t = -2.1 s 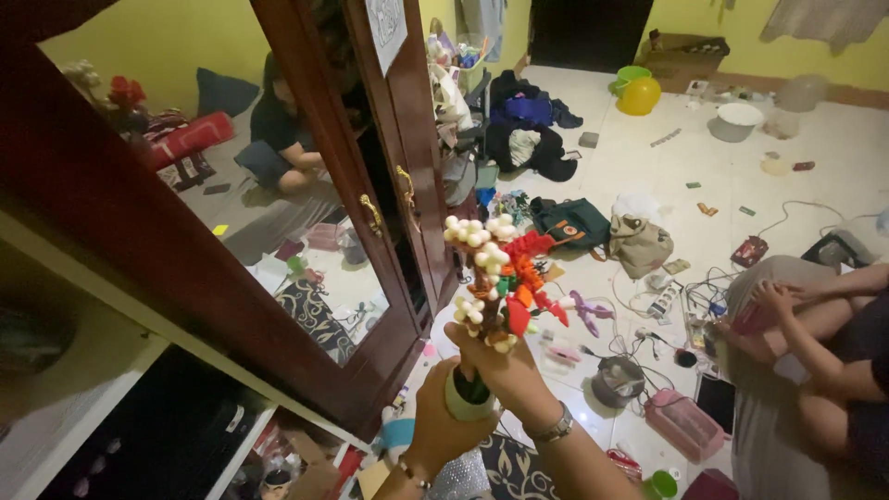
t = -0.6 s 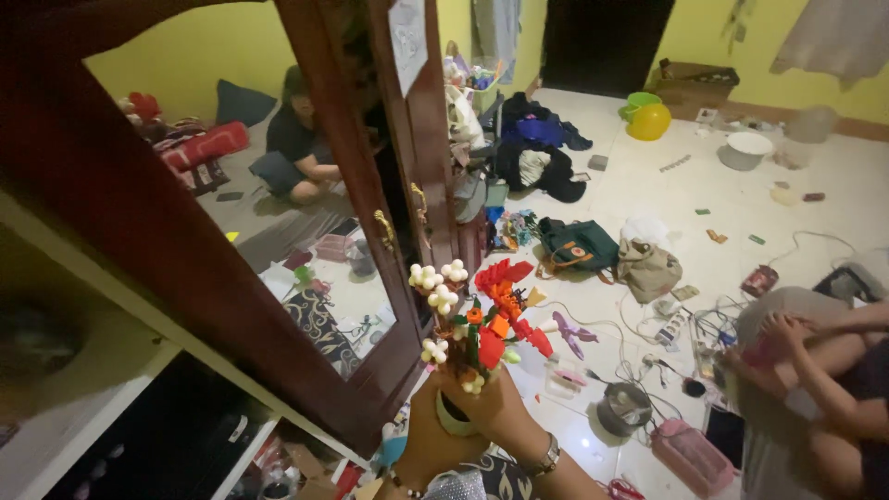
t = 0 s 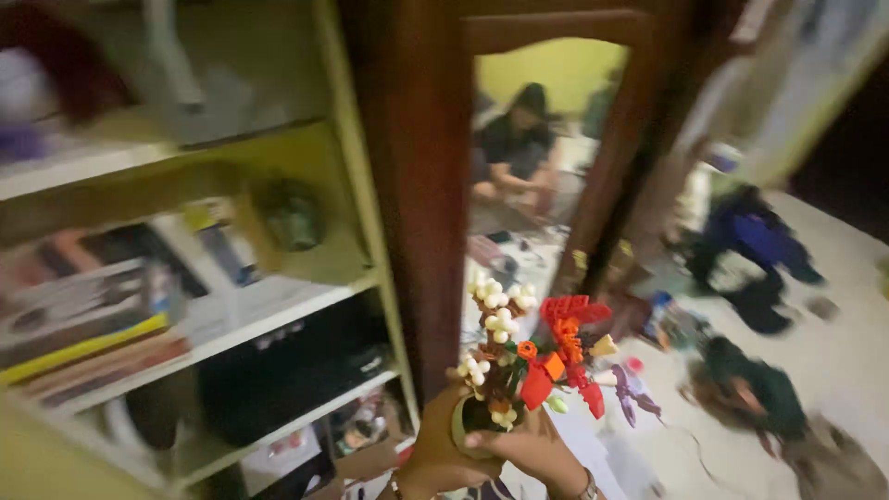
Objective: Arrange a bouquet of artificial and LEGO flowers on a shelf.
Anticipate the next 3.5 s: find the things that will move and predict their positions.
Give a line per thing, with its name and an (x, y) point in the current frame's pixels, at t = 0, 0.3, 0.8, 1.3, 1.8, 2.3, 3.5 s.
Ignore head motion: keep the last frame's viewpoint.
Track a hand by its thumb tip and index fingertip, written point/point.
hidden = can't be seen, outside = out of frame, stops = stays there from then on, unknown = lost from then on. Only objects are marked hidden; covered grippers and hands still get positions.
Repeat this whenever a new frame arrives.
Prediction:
pale vase with LEGO flower bouquet: (511, 372) (352, 316) (72, 324) outside outside (34, 276) (88, 278)
purple LEGO flower piece: (17, 142) (17, 142) (17, 142) outside (54, 138) (80, 270) (143, 295)
left hand: (503, 452)/(495, 389) (366, 402)/(331, 340) (135, 399)/(59, 362) (47, 426)/outside (70, 379)/(0, 367) (124, 312)/(53, 307) (166, 310)/(99, 301)
right hand: (467, 439)/(476, 368) (375, 412)/(383, 326) (205, 265)/(199, 249) outside (29, 117)/(19, 102) (60, 273)/(25, 232) (145, 284)/(140, 262)

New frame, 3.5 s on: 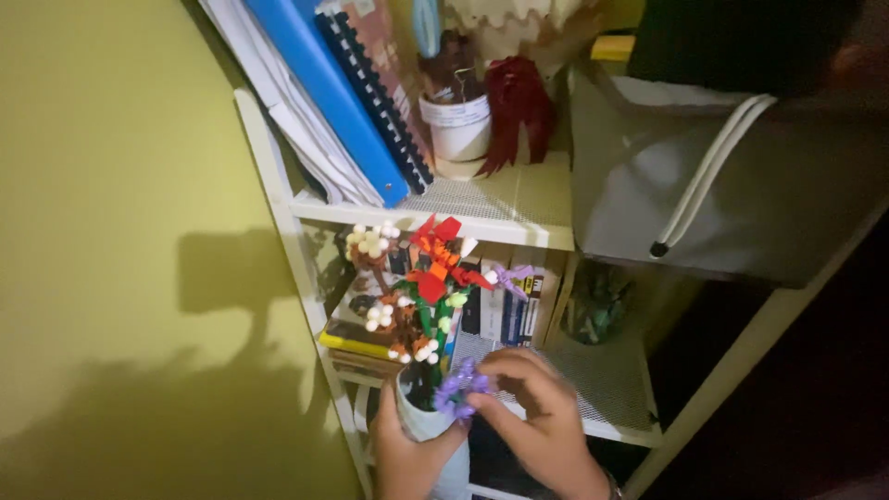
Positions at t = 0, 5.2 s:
purple LEGO flower piece: (460, 390) outside
right hand: (476, 403)/(483, 374) outside

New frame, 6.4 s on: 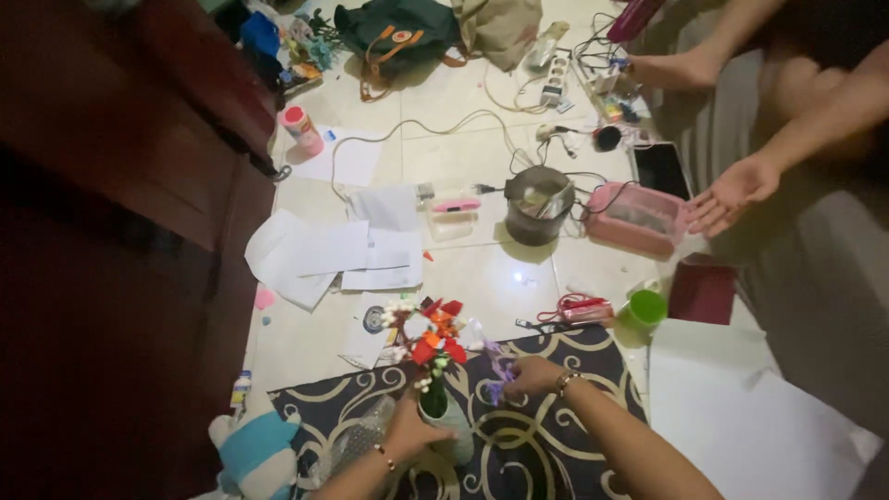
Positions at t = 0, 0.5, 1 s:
pale vase with LEGO flower bouquet: (435, 368) (444, 345) (438, 332)
left hand: (451, 427)/(428, 377) (446, 410)/(436, 350) (445, 385)/(432, 333)

